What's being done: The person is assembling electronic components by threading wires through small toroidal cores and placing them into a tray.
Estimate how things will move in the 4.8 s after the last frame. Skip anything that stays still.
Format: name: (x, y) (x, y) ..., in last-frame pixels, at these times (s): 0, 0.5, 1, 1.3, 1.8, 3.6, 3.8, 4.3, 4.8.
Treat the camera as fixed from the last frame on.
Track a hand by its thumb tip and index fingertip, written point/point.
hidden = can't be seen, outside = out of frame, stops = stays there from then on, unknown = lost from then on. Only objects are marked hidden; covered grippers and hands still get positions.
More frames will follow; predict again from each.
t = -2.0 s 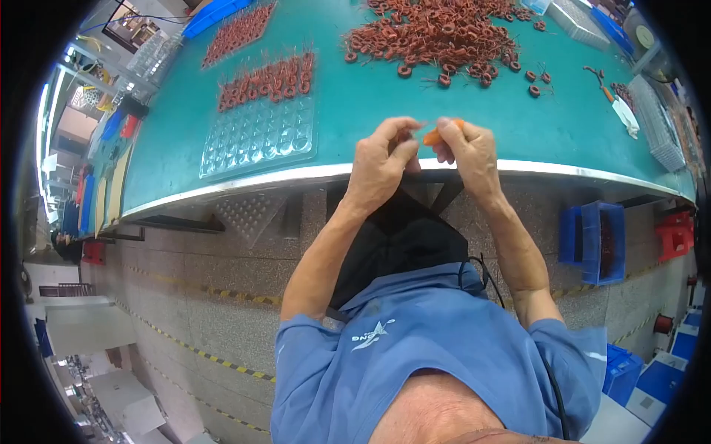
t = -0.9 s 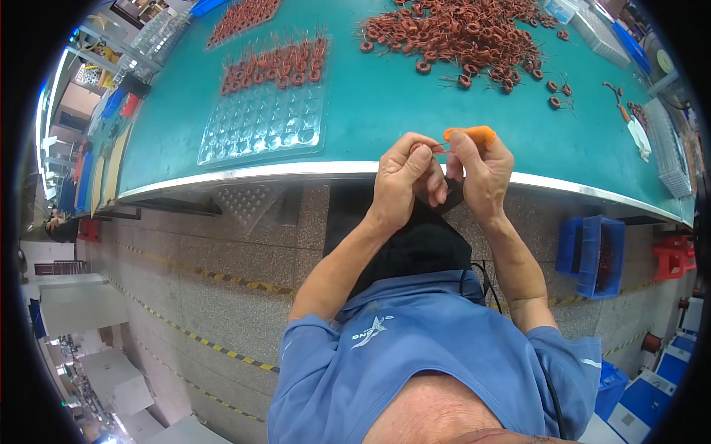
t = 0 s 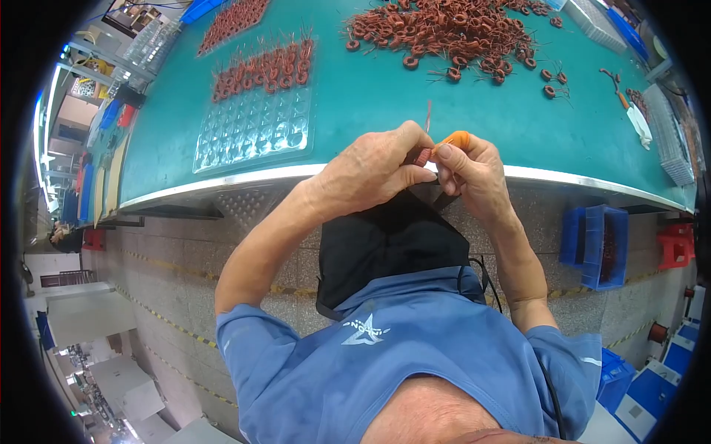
copper-wound toroidal coil: (423, 157) (424, 156) (408, 160) (409, 156) (251, 104) hidden hidden (257, 91) (257, 91)
copper-wound toroidal coil: (453, 74) (453, 74) (453, 74) (453, 74) (456, 71) hidden (413, 148) (391, 144) (404, 170)
left hand: (429, 175)/(427, 148) (433, 175)/(430, 150) (410, 157)/(422, 153) (414, 155)/(418, 150) (248, 105)/(250, 102) (382, 142)/(394, 151) (406, 137)/(417, 144) (402, 149)/(399, 129) (394, 158)/(406, 165)
right hand: (442, 144)/(435, 158) (449, 143)/(446, 150) (421, 154)/(415, 135) (421, 141)/(416, 132) (456, 77)/(459, 62) (411, 154)/(410, 151) (446, 131)/(436, 134) (414, 139)/(409, 140) (423, 138)/(411, 137)

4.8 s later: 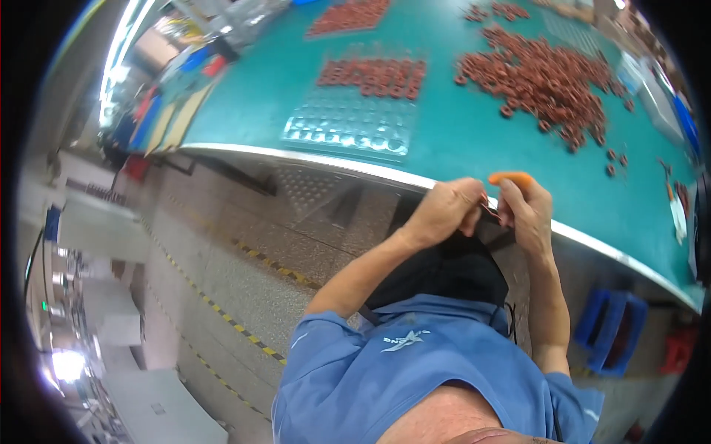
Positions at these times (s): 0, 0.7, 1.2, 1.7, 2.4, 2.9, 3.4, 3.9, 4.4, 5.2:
copper-wound toroidal coil: (482, 201) (473, 178) (479, 195) (475, 189) (455, 193) (337, 93) (350, 90) stops
copper-wound toroidal coil: (573, 145) (573, 145) (573, 145) (573, 145) (573, 145) (573, 145) (538, 122) (563, 117) (571, 151) (515, 182)
left hand: (478, 188)/(483, 198) (481, 182)/(477, 176) (479, 211)/(485, 193) (472, 200)/(474, 181) (468, 191)/(468, 188) (343, 88)/(343, 86) (342, 77)/(338, 71) (526, 316)/(564, 263) (490, 213)/(495, 175) (496, 172)/(504, 182)
right hand: (505, 179)/(494, 175) (507, 179)/(497, 180) (498, 184)/(492, 193) (497, 180)/(489, 189) (488, 179)/(475, 173) (546, 145)/(552, 129) (544, 143)/(546, 131) (561, 127)/(566, 120) (567, 142)/(553, 133) (511, 175)/(518, 173)

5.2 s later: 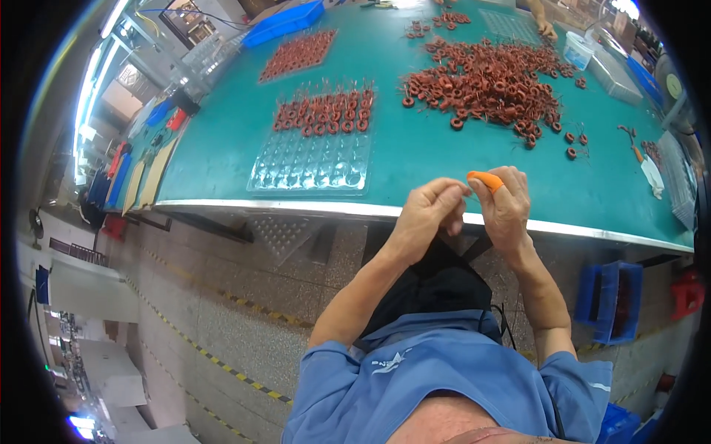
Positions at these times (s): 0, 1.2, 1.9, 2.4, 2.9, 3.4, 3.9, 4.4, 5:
copper-wound toroidal coil: (462, 195) (448, 210) (438, 202) (471, 208) (463, 207) (455, 207) (442, 212) (415, 214) (350, 178)
left hand: (452, 185)/(463, 192) (433, 196)/(448, 212) (432, 204)/(433, 188) (434, 204)/(444, 189) (435, 234)/(444, 226) (449, 214)/(449, 199) (440, 215)/(438, 217) (416, 214)/(424, 220) (354, 174)/(356, 171)
right hand: (467, 184)/(473, 181) (453, 181)/(447, 183) (468, 191)/(466, 180) (460, 193)/(449, 203) (458, 223)/(450, 230) (469, 195)/(461, 200) (459, 192)/(442, 197) (468, 207)/(441, 201) (534, 141)/(539, 126)

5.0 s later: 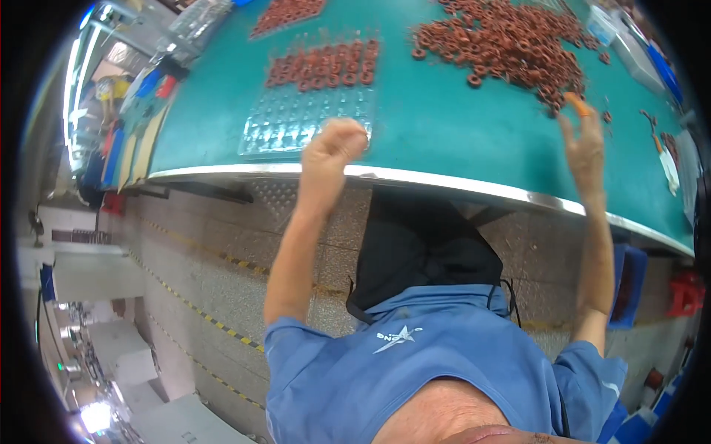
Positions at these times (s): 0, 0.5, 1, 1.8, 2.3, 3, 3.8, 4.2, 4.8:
copper-wound toroidal coil: (358, 142) (288, 89) stops
copper-wound toroidal coil: hidden hidden (584, 96) (472, 154) (454, 143) (443, 145) (447, 168) stops
left hand: (362, 136)/(364, 133) (286, 81)/(284, 79) (307, 80)/(305, 76) (485, 158)/(489, 139) (463, 144)/(466, 132) (454, 148)/(456, 137) (446, 165)/(457, 170) (452, 175)/(450, 151) (446, 173)/(449, 158)
right hand: (562, 115)/(568, 101) (575, 109)/(585, 96) (584, 82)/(580, 76) (498, 128)/(488, 125) (487, 135)/(485, 135) (500, 146)/(482, 146) (474, 159)/(467, 155) (474, 162)/(462, 173) (469, 156)/(463, 165)

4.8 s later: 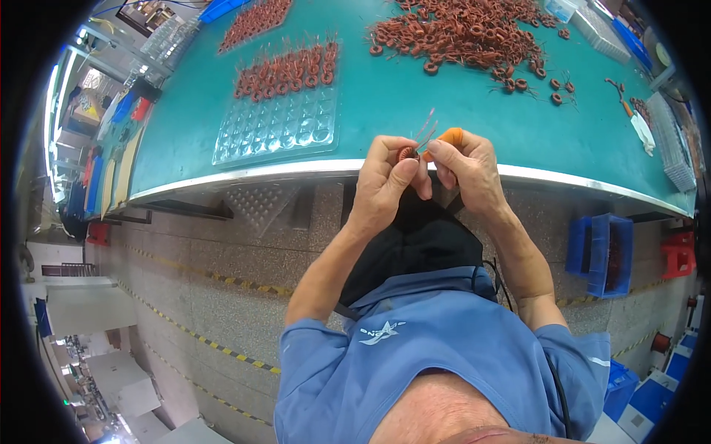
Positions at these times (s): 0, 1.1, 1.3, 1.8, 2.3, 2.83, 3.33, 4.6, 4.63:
copper-wound toroidal coil: (408, 157) (250, 100) stops
copper-wound toroidal coil: hidden hidden hidden (437, 117) (435, 140) (413, 140) (394, 137) (388, 162) (397, 166)
left hand: (409, 158)/(412, 144) (250, 100)/(251, 99) (253, 99)/(254, 95) (424, 141)/(413, 108) (431, 143)/(442, 147) (406, 127)/(418, 134) (405, 140)/(408, 125) (406, 156)/(414, 159) (404, 157)/(413, 159)
right hand: (431, 141)/(428, 151) (512, 93)/(516, 78) (519, 86)/(526, 76) (447, 108)/(439, 103) (443, 124)/(436, 122) (434, 117)/(428, 127) (431, 120)/(425, 123) (427, 140)/(417, 144) (427, 143)/(417, 145)

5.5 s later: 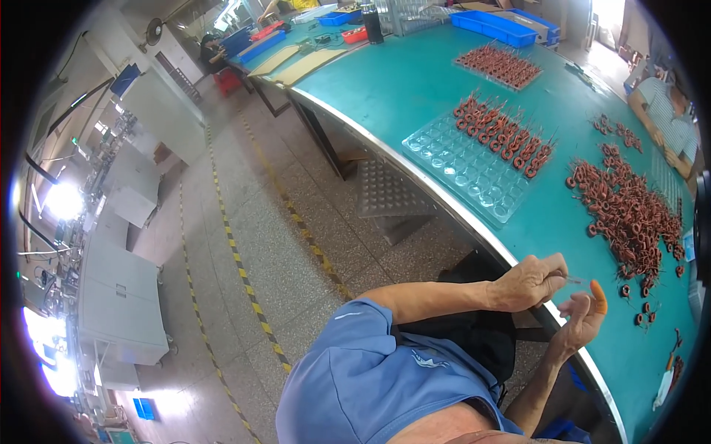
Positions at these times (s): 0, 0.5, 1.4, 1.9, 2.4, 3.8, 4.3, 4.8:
copper-wound toroidal coil: (554, 277) (557, 294) (562, 295) (555, 281) (538, 263) hidden hidden (449, 119)
copper-wound toroidal coil: (625, 291) (625, 291) (625, 291) (625, 291) (625, 291) (610, 287) (557, 285) (558, 298)
left hand: (562, 283)/(560, 281) (555, 298)/(563, 284) (543, 306)/(551, 291) (545, 283)/(547, 280) (529, 264)/(536, 253) (540, 228)/(551, 210) (559, 285)/(556, 290) (558, 306)/(566, 295)
right hand: (586, 296)/(588, 285) (573, 289)/(563, 293) (564, 295)/(556, 298) (552, 283)/(560, 274) (586, 284)/(581, 281) (621, 288)/(623, 280) (570, 293)/(582, 269) (578, 289)/(568, 281)

